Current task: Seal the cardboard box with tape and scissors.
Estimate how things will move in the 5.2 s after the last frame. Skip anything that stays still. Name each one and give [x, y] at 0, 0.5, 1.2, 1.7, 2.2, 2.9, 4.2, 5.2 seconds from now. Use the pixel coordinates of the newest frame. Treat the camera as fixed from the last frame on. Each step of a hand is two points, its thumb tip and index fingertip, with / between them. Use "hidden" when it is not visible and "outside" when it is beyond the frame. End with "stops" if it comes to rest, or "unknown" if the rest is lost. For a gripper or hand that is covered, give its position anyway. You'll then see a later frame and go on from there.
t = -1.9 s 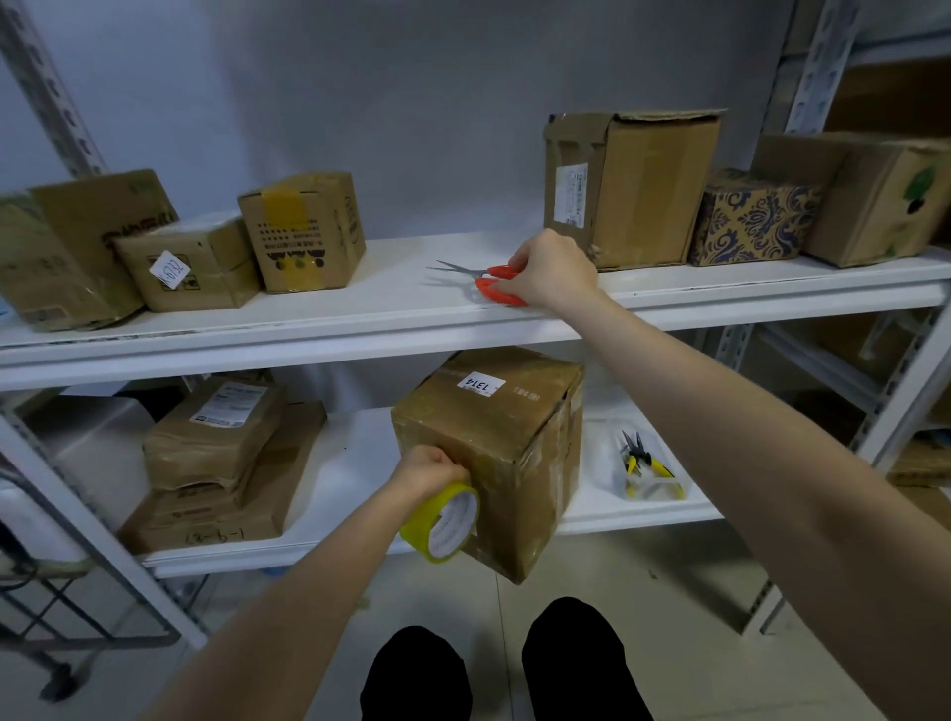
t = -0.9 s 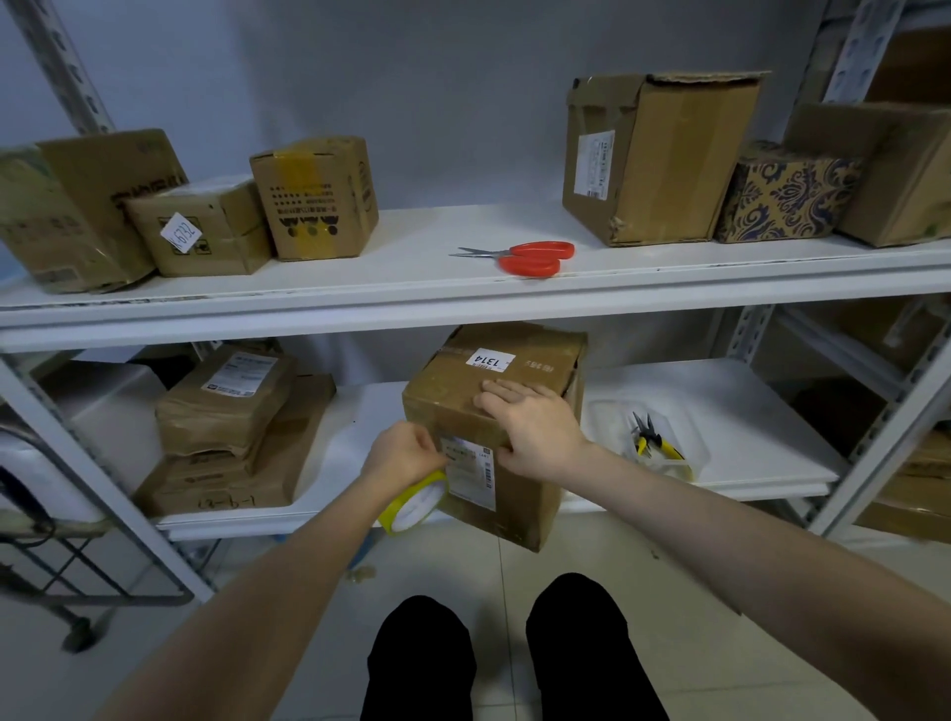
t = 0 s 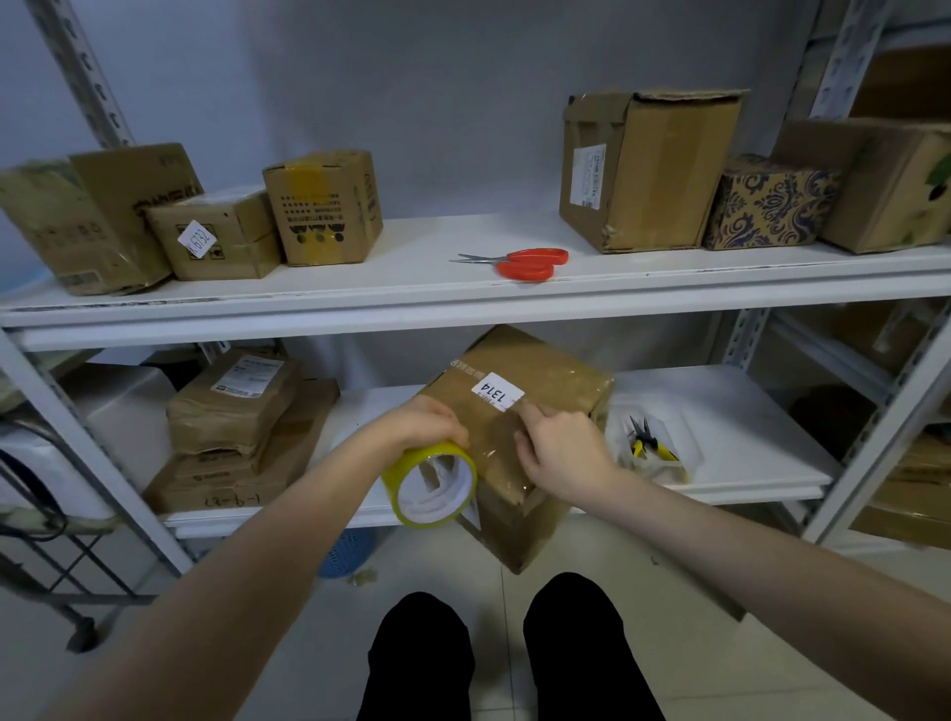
yellow tape roll: [431, 483] [429, 493] [429, 489] [431, 477] [449, 476] [415, 442] [387, 376] [421, 365]
brown cardboard box labeled 1314: [510, 443] [512, 446] [509, 443] [513, 439] [518, 434] [506, 429] [506, 429] [539, 425]
left hand: [465, 442]/[464, 442] [470, 454]/[466, 452] [469, 452]/[461, 451] [457, 435]/[454, 434] [474, 428]/[472, 429] [415, 388]/[421, 392] [400, 341]/[375, 369] [473, 434]/[476, 413]
right hand: [520, 428]/[524, 409] [556, 422]/[587, 398] [521, 366]/[521, 334] [537, 375]/[534, 361] [524, 397]/[571, 390] [426, 386]/[431, 402] [454, 261]/[460, 254] [564, 428]/[570, 391]

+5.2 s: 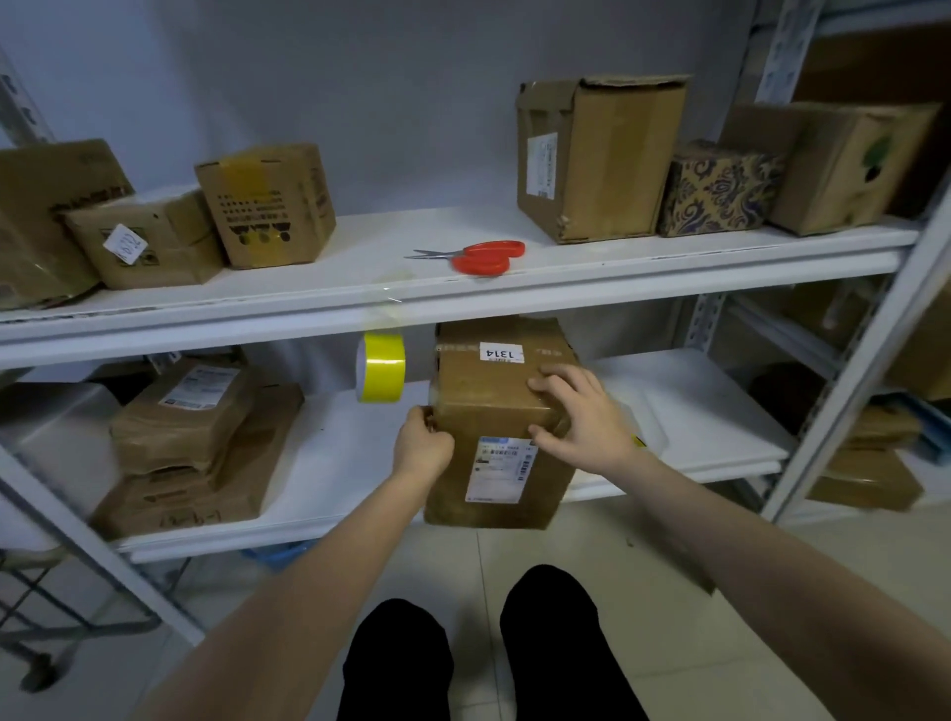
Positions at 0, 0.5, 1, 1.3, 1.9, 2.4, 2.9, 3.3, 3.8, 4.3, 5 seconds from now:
brown cardboard box labeled 1314: [502, 422] [557, 409] [529, 407] [526, 394] [519, 405] [509, 414] [489, 429] [504, 417] [504, 459] [529, 425] [506, 436]
left hand: [438, 434]/[440, 412] [522, 421]/[537, 388] [471, 447]/[468, 412] [471, 456]/[475, 409] [529, 458]/[468, 403] [482, 478]/[441, 410] [471, 447]/[442, 434] [453, 386]/[442, 380] [456, 443]/[438, 466] [465, 390]/[456, 395] [458, 392]/[438, 376]
right hand: [528, 423]/[533, 385] [553, 396]/[621, 352] [582, 378]/[616, 335] [589, 348]/[608, 355] [582, 388]/[615, 348] [578, 404]/[626, 383] [542, 392]/[566, 367] [569, 359]/[562, 346] [572, 413]/[565, 451] [615, 389]/[581, 410] [576, 371]/[567, 394]

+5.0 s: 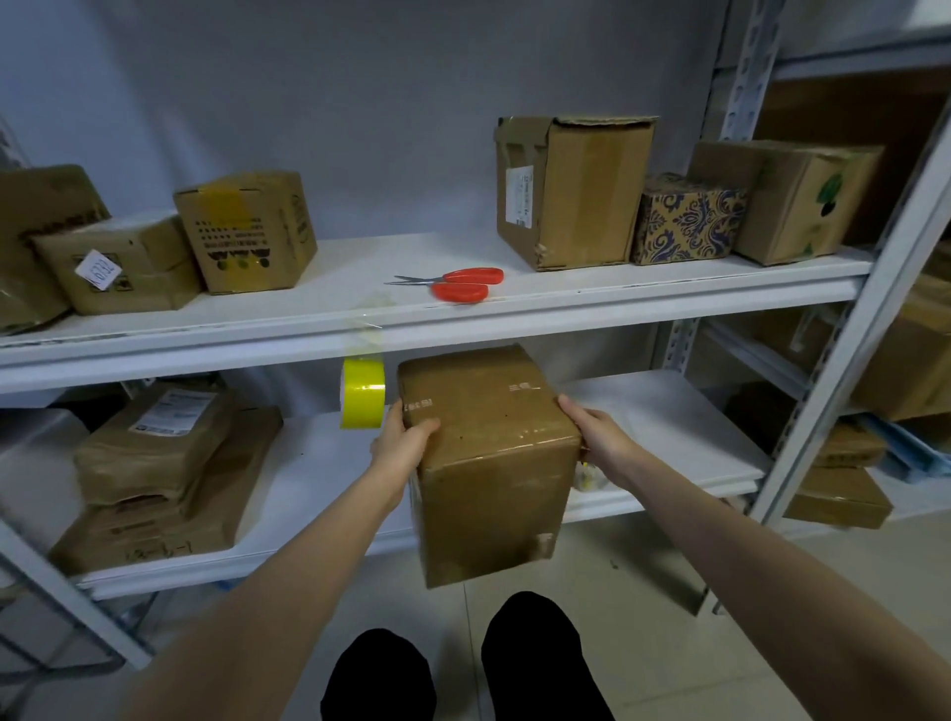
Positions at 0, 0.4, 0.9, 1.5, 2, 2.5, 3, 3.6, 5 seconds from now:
yellow tape roll: [363, 392] [363, 392] [367, 393] [339, 403] [343, 387] [360, 339] [325, 440] [341, 501] [337, 486]
left hand: [439, 416]/[420, 400] [398, 437]/[408, 440] [344, 349]/[330, 360] [355, 351]/[342, 352] [349, 325]/[339, 338] [361, 263]/[348, 272] [363, 363]/[351, 380] [390, 435]/[385, 453] [399, 441]/[374, 453]
right hand: [556, 394]/[547, 417] [519, 412]/[531, 388] [451, 372]/[437, 361] [396, 298]/[387, 289] [399, 297]/[386, 287] [390, 310]/[386, 294] [446, 332]/[412, 361] [449, 412]/[455, 400] [456, 414]/[466, 370]

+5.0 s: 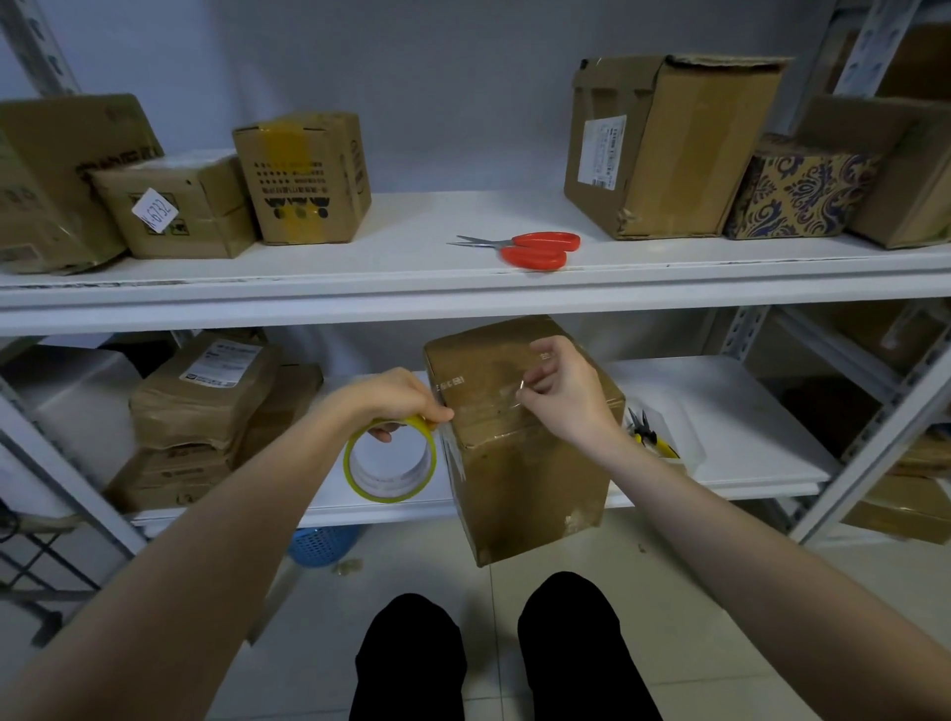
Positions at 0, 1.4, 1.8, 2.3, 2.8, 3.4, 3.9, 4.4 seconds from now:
yellow tape roll: [389, 456] [455, 480] [463, 480] [476, 477] [484, 495] [483, 490] [491, 490] [467, 529]
brown cardboard box labeled 1314: [523, 442] [502, 419] [497, 414] [495, 411] stops
left hand: [455, 415]/[429, 426] [488, 430]/[478, 437] [481, 436]/[485, 440] [495, 442]/[470, 448] [497, 454]/[475, 467] [485, 416]/[487, 384] [504, 449]/[487, 461] [497, 486]/[480, 490]
right hand: [517, 391]/[529, 344] [513, 418]/[504, 381] [473, 410]/[500, 382] [488, 415]/[508, 379] [488, 411]/[507, 375] [498, 452]/[514, 395] [500, 444]/[514, 380] [502, 429]/[513, 365]

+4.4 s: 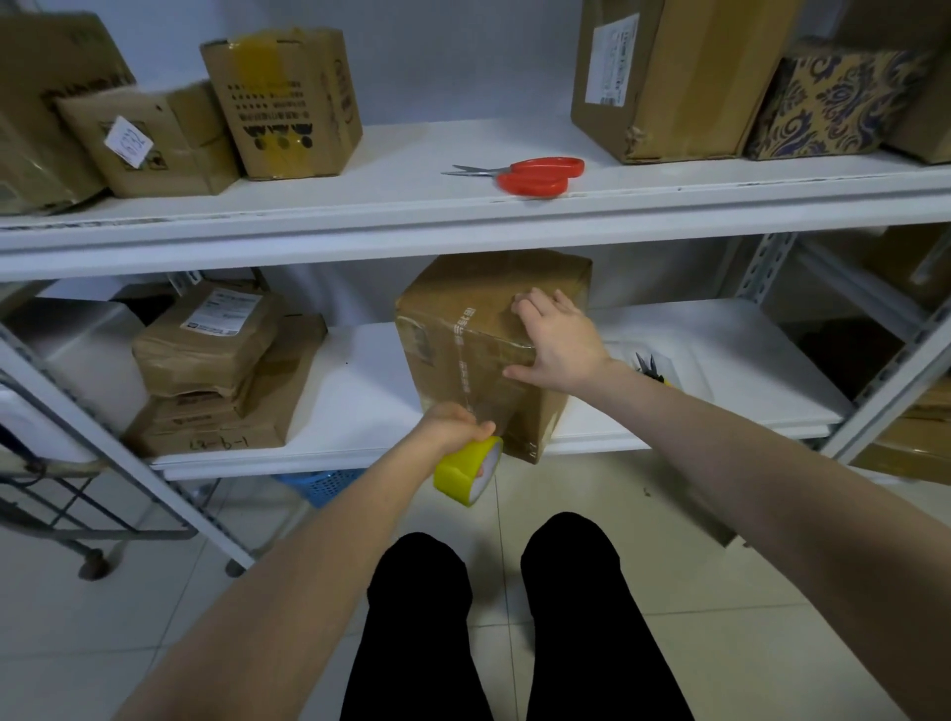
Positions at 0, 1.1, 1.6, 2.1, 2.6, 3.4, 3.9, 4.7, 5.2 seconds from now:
red-handled scissors: [528, 174] [523, 202] [614, 430] [575, 409] [567, 409] [582, 432] [540, 175] stops
yellow tape roll: [468, 468] [509, 457] [508, 457] [502, 461] [488, 466] [474, 468] [458, 449] [452, 462] [448, 447]
left hand: [498, 427]/[480, 430] [509, 407]/[506, 403] [509, 407]/[508, 409] [507, 408]/[506, 415] [502, 407]/[497, 416] [483, 417]/[482, 422] [473, 399]/[468, 404] [460, 412]/[462, 416] [459, 385]/[455, 392]
right hand: [502, 371]/[514, 305] [517, 223]/[555, 200] [588, 433]/[613, 445] [543, 404]/[587, 426] [536, 408]/[581, 427] [557, 447]/[589, 443] [528, 182]/[563, 154] [502, 386]/[499, 320] [551, 352]/[532, 319]

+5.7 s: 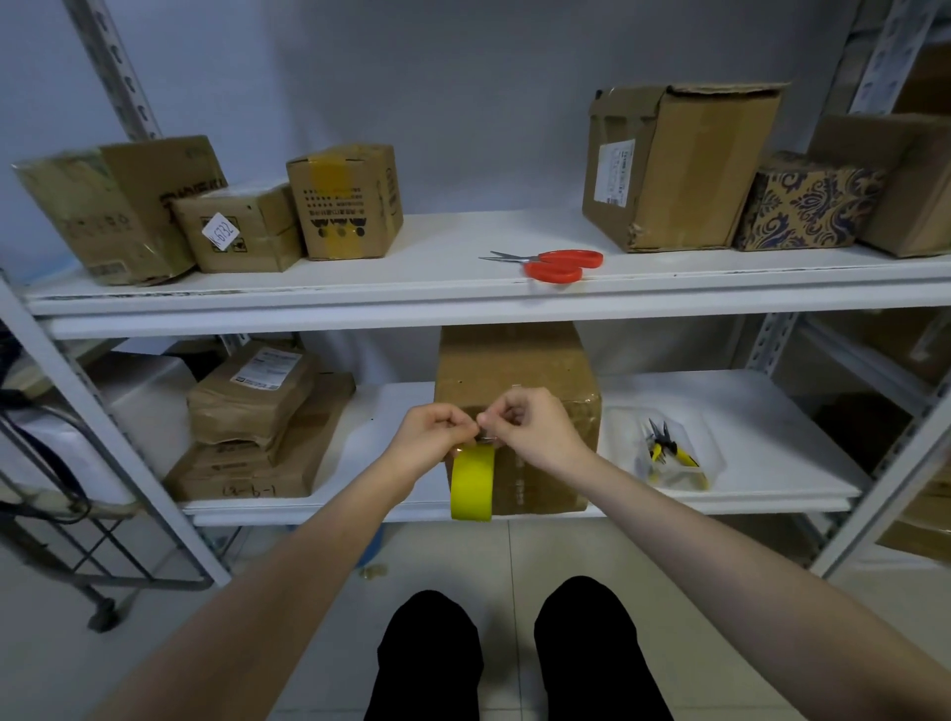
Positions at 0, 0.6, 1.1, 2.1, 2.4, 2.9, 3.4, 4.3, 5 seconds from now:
yellow tape roll: [473, 482] [535, 475] [571, 481] [458, 494] [448, 480] [464, 453] [468, 458] [461, 459] [440, 461]
left hand: [476, 424]/[478, 432] [500, 429]/[506, 415] [548, 452]/[531, 429] [486, 437]/[457, 453] [466, 440]/[461, 446] [464, 403]/[457, 423] [460, 412]/[447, 435] [451, 402]/[459, 390] [443, 406]/[427, 395]
right hand: [473, 417]/[481, 428] [514, 408]/[520, 416] [548, 413]/[553, 424] [482, 375]/[485, 382] [467, 364]/[471, 372] [460, 349]/[465, 352] [451, 361]/[462, 354] [466, 392]/[461, 368] [463, 408]/[461, 395]

